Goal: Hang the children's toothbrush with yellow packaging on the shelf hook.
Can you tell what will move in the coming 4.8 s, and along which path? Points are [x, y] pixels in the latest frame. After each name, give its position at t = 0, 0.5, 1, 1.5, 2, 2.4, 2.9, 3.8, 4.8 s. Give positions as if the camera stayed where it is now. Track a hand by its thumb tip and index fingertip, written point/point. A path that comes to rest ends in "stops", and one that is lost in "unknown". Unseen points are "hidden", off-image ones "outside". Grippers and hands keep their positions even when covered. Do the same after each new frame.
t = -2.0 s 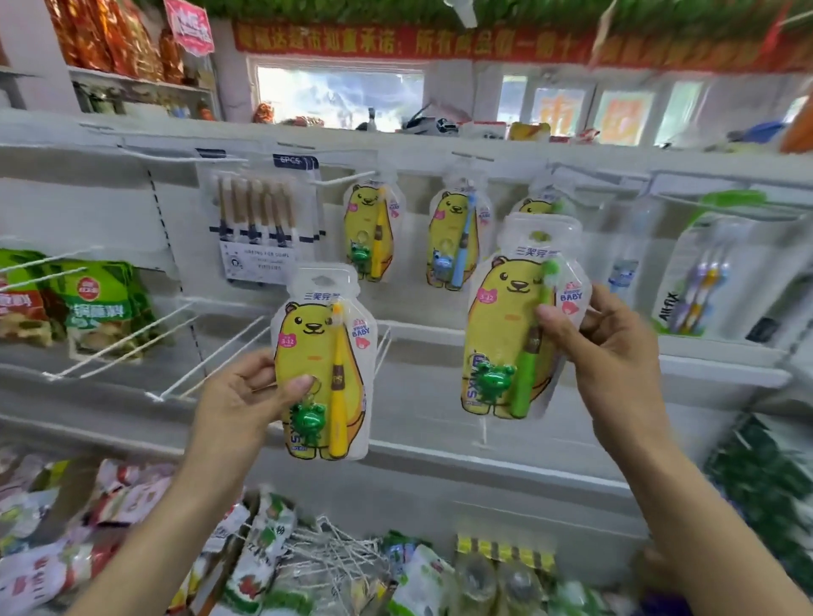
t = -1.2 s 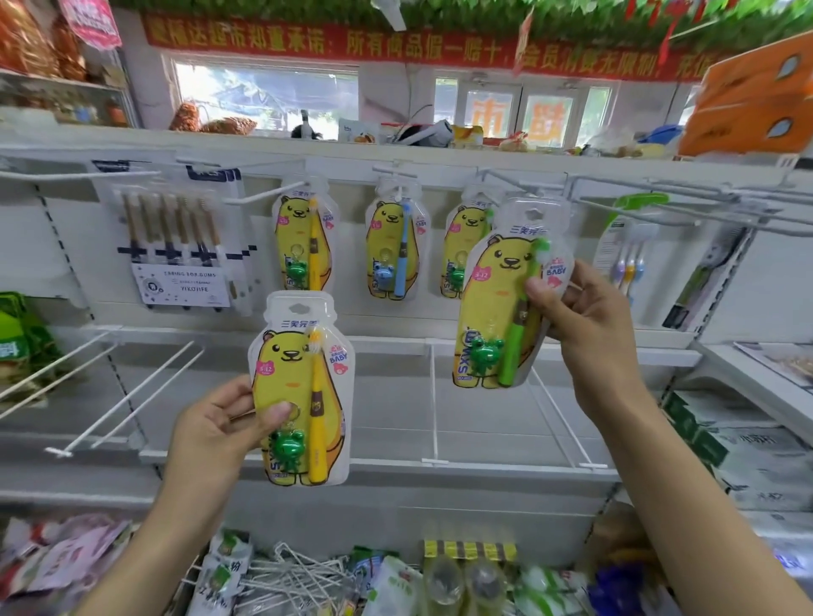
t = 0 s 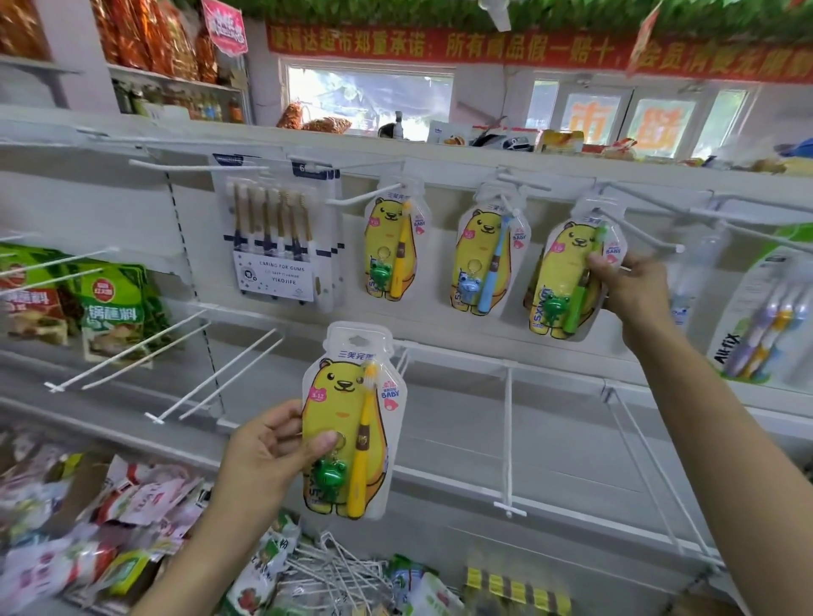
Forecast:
yellow children's toothbrush in yellow bear pack: [352, 423] [359, 431] [345, 397] [292, 300] [299, 272] [302, 289] [338, 273] [382, 240] hidden
left hand: [349, 448]/[332, 412] [347, 449]/[349, 414] [333, 463]/[343, 432] [297, 391]/[297, 358] [310, 359]/[312, 331] [304, 376]/[305, 348] [333, 345]/[335, 317] [370, 301]/[372, 298] outside
right hand: [588, 257]/[587, 256] [505, 321]/[509, 314] [379, 384]/[383, 360] [326, 284]/[332, 263] [323, 257]/[323, 234] [330, 279]/[333, 257] [366, 253]/[368, 236] [396, 239]/[407, 243] outside

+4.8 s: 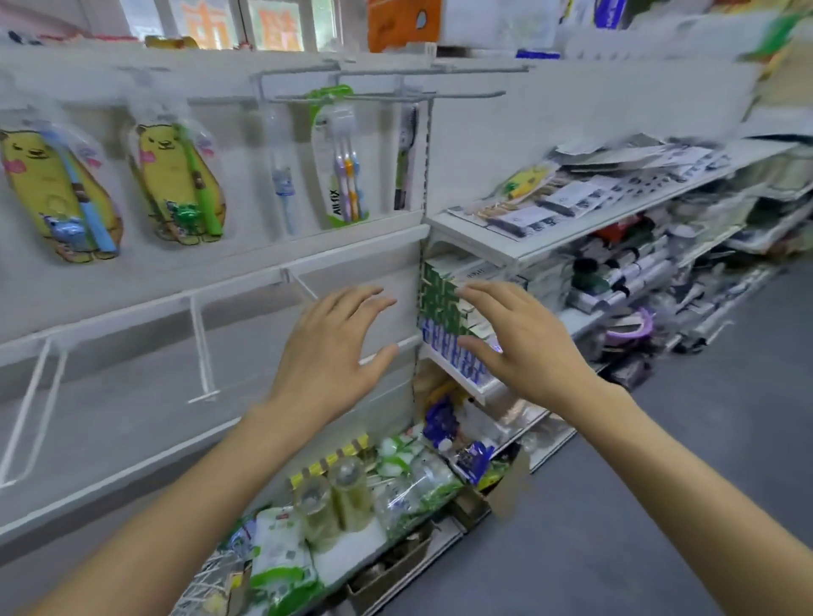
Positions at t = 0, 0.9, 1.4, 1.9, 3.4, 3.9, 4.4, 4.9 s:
yellow children's toothbrush in yellow bear pack: [527, 182] [527, 182] [527, 182] [538, 173] [554, 195] [502, 318] [325, 408] [138, 374]
green children's toothbrush in yellow bear pack: hidden [581, 146] [581, 146] [581, 146] [593, 144] [534, 248] [382, 309] [251, 274]
left hand: [391, 345]/[389, 301] [628, 270]/[625, 243] [599, 207]/[596, 185] [542, 178]/[528, 172] [564, 195]/[564, 182] [530, 325]/[520, 306] [347, 417]/[334, 397] [139, 387]/[113, 370]
right hand: [462, 340]/[464, 292] [677, 283]/[676, 250] [656, 216]/[654, 192] [641, 136]/[635, 127] [603, 143]/[596, 143] [539, 250]/[543, 250] [387, 309]/[379, 300] [253, 266]/[245, 257]

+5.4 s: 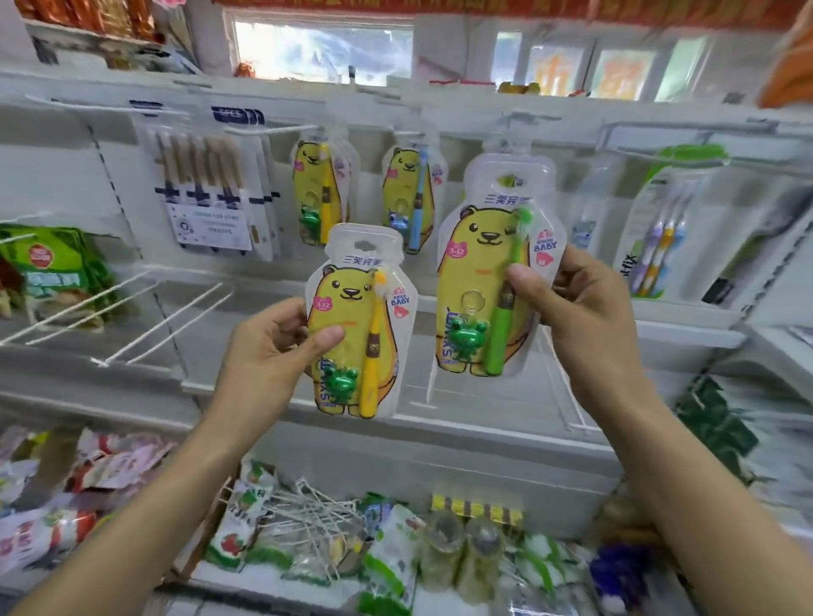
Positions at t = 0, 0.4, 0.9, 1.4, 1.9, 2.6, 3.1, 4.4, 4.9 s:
yellow children's toothbrush in yellow bear pack: [358, 325] [321, 326] [319, 329] [354, 339] [371, 334] [319, 350] [242, 356] [225, 235] [234, 213]
green children's toothbrush in yellow bear pack: [497, 269] [496, 251] [494, 231] [507, 246] [501, 223] [488, 202] stops
left hand: [348, 330]/[347, 309] [322, 329]/[320, 309] [309, 333]/[318, 313] [347, 339]/[349, 326] [353, 342]/[363, 323] [303, 356]/[313, 337] [234, 360]/[245, 337] [223, 323]/[225, 314] [231, 298]/[233, 289]
right hand: [509, 269]/[506, 252] [515, 246]/[508, 237] [511, 229]/[508, 215] [526, 238]/[526, 214] [513, 212]/[510, 204] [495, 196]/[505, 209] [411, 288]/[444, 228] [252, 208]/[255, 201] [262, 189]/[265, 182]

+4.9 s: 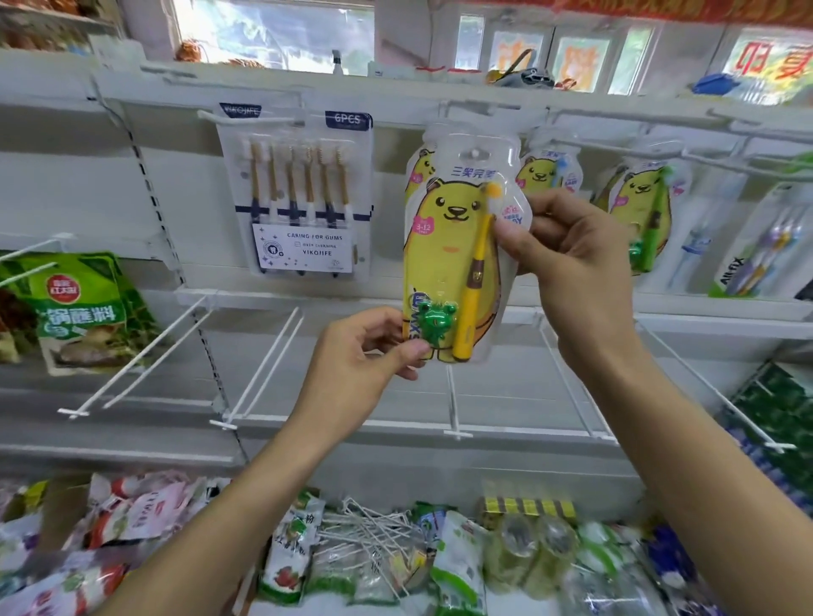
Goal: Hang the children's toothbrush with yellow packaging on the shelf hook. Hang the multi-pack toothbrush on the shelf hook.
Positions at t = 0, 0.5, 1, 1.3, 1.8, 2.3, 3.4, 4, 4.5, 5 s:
yellow children's toothbrush in yellow bear pack: [462, 251] [444, 216] [440, 201] stops
left hand: [420, 344]/[423, 333] [417, 284]/[419, 282] [422, 258]/[421, 267] [439, 311]/[440, 312] [632, 424]/[642, 374] outside outside outside outside outside
right hand: [499, 222]/[496, 213] [469, 188]/[469, 190] [460, 173]/[467, 201] [501, 269]/[508, 252] [698, 452]/[718, 409] outside outside outside outside outside

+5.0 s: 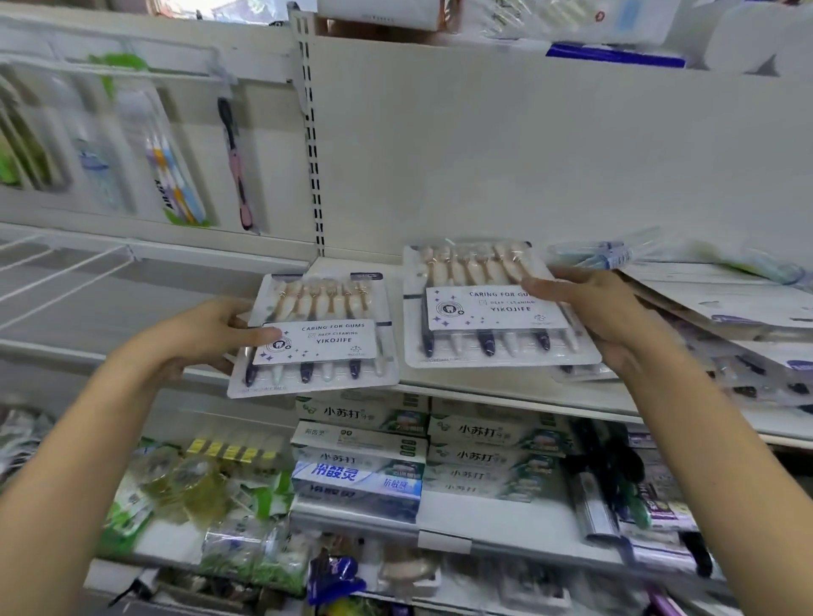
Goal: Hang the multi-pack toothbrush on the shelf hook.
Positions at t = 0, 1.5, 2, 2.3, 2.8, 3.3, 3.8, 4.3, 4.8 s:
white six-pack of toothbrushes: [493, 305] outside outside outside outside outside outside outside outside
white six-pack of toothbrushes: [318, 333] outside outside outside outside outside outside outside outside
left hand: [282, 335]/[277, 329] outside outside outside outside outside outside outside outside
right hand: [525, 290]/[525, 280] outside outside outside outside outside outside outside outside

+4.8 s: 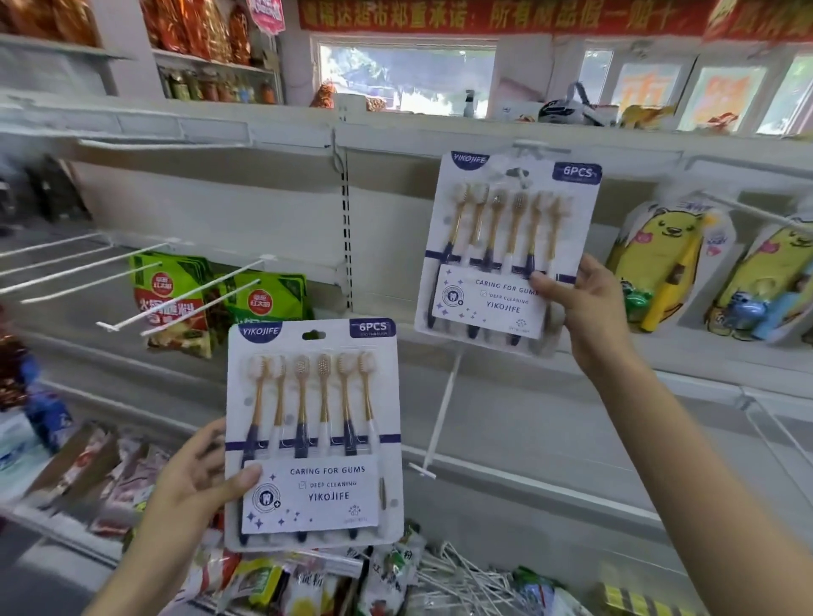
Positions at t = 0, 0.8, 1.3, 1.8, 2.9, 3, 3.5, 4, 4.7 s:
white six-pack of toothbrushes: [506, 250] [515, 222] [515, 222] hidden hidden hidden hidden hidden hidden
white six-pack of toothbrushes: [314, 433] [447, 397] [508, 316] [517, 277] [510, 240] [510, 254] [510, 254] [510, 254] hidden
left hand: [268, 474]/[256, 425] [388, 460]/[360, 385] [419, 434]/[411, 378] [426, 377]/[420, 337] [432, 345]/[417, 325] [429, 356]/[416, 332] [556, 515]/[571, 430] outside unknown
right hand: [531, 284]/[541, 256] [511, 396]/[529, 334] [582, 319]/[611, 262] [573, 272]/[595, 233] [561, 283]/[569, 287] [577, 316]/[591, 304] [683, 575]/[709, 497] outside unknown

